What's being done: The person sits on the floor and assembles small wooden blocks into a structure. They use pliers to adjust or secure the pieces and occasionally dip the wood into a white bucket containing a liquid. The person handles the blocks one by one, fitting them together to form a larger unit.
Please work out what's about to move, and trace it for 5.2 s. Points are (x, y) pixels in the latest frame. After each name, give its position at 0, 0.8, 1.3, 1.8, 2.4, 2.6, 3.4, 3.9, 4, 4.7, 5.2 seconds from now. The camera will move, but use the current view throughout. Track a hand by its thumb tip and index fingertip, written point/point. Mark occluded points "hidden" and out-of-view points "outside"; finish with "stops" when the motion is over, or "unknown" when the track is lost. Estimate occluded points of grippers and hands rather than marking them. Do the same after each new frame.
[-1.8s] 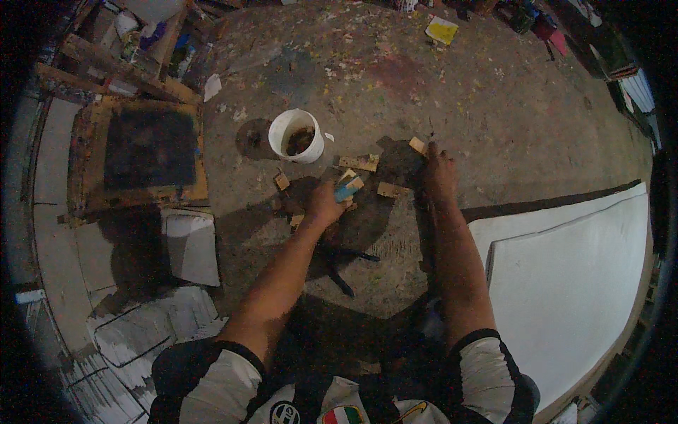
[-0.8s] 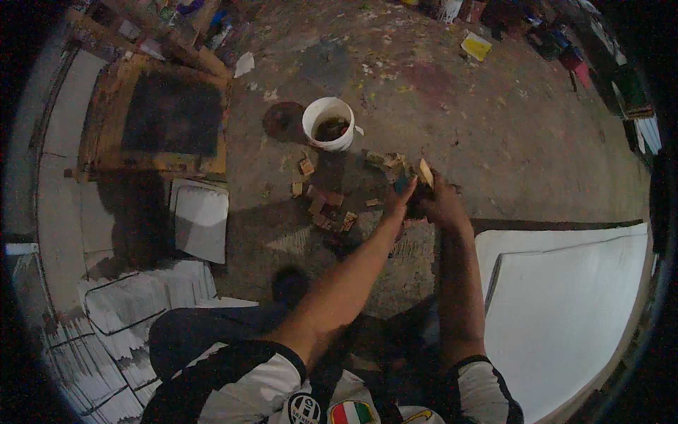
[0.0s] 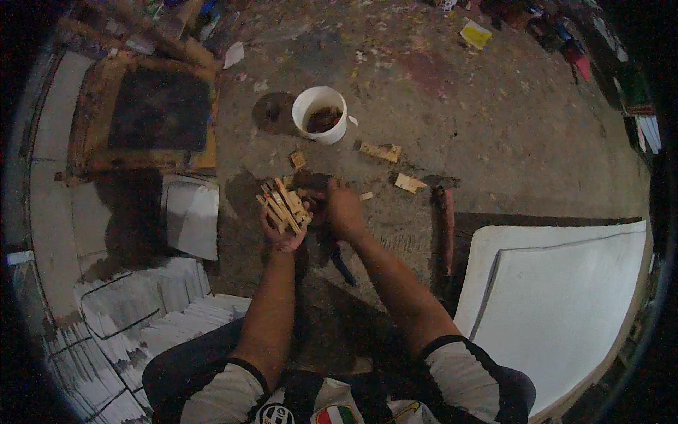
bundle of wooden slats: (284, 206) (336, 195) (380, 142) (410, 77) hidden hidden hidden hidden hidden hidden hidden
flat wooden block: (380, 152) (377, 157) (404, 131) (437, 82) hidden hidden hidden hidden hidden hidden hidden
left hand: (263, 207)/(284, 187) (322, 191)/(333, 177) (371, 142)/(378, 136) (354, 55)/(389, 83) unknown
right hand: (327, 205)/(333, 185) (375, 168)/(376, 158) (405, 142)/(412, 122) (397, 118)/(442, 71) unknown

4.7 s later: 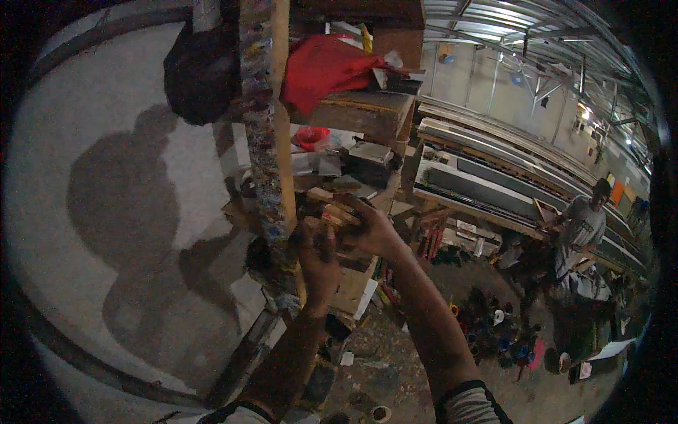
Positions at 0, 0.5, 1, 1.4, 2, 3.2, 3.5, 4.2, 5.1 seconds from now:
left hand: (332, 235)/(313, 217) (350, 250)/(322, 223) (347, 256)/(320, 228) (350, 261)/(325, 234) (381, 320)/(355, 296) outside outside (340, 419)/(336, 416) (347, 418)/(344, 417)
right hand: (335, 241)/(335, 197) (343, 219)/(346, 199) (336, 222)/(342, 194) (352, 237)/(361, 213) (413, 330)/(425, 309) outside outside outside outside

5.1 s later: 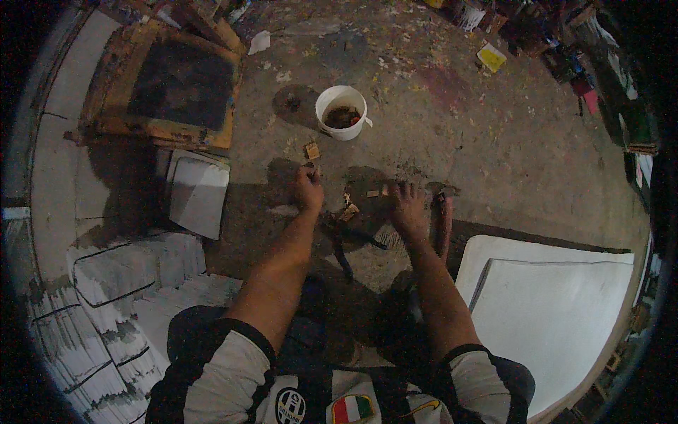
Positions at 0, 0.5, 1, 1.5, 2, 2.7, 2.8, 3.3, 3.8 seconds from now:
white plastic bucket: (341, 112) (341, 112) (341, 112) (341, 112) (341, 112) (322, 122) (305, 121) (277, 120) (277, 120)
short wooden block: (390, 191) (362, 215) (347, 199) (353, 205) (389, 199) (382, 188) (378, 183) (376, 114) (538, 18)
small square wood piece: (311, 151) (331, 144) (314, 152) (338, 166) hidden hidden hidden hidden hidden
small wood scraps: (347, 210) (362, 203) (349, 199) (353, 200) (386, 201) (381, 192) (378, 187) (363, 140) (435, 102)
left hand: (315, 171)/(309, 171) (334, 146)/(321, 142) (317, 151)/(307, 147) (337, 162)/(337, 167) (358, 157)/(360, 167) (318, 135)/(321, 147) (305, 134)/(309, 145) (338, 136)/(354, 142) (413, 78)/(436, 89)
right hand: (390, 202)/(392, 180) (367, 225)/(359, 208) (351, 205)/(349, 189) (352, 212)/(356, 193) (384, 206)/(397, 189) (373, 200)/(384, 190) (371, 192)/(382, 183) (355, 138)/(369, 128) (422, 104)/(444, 92)

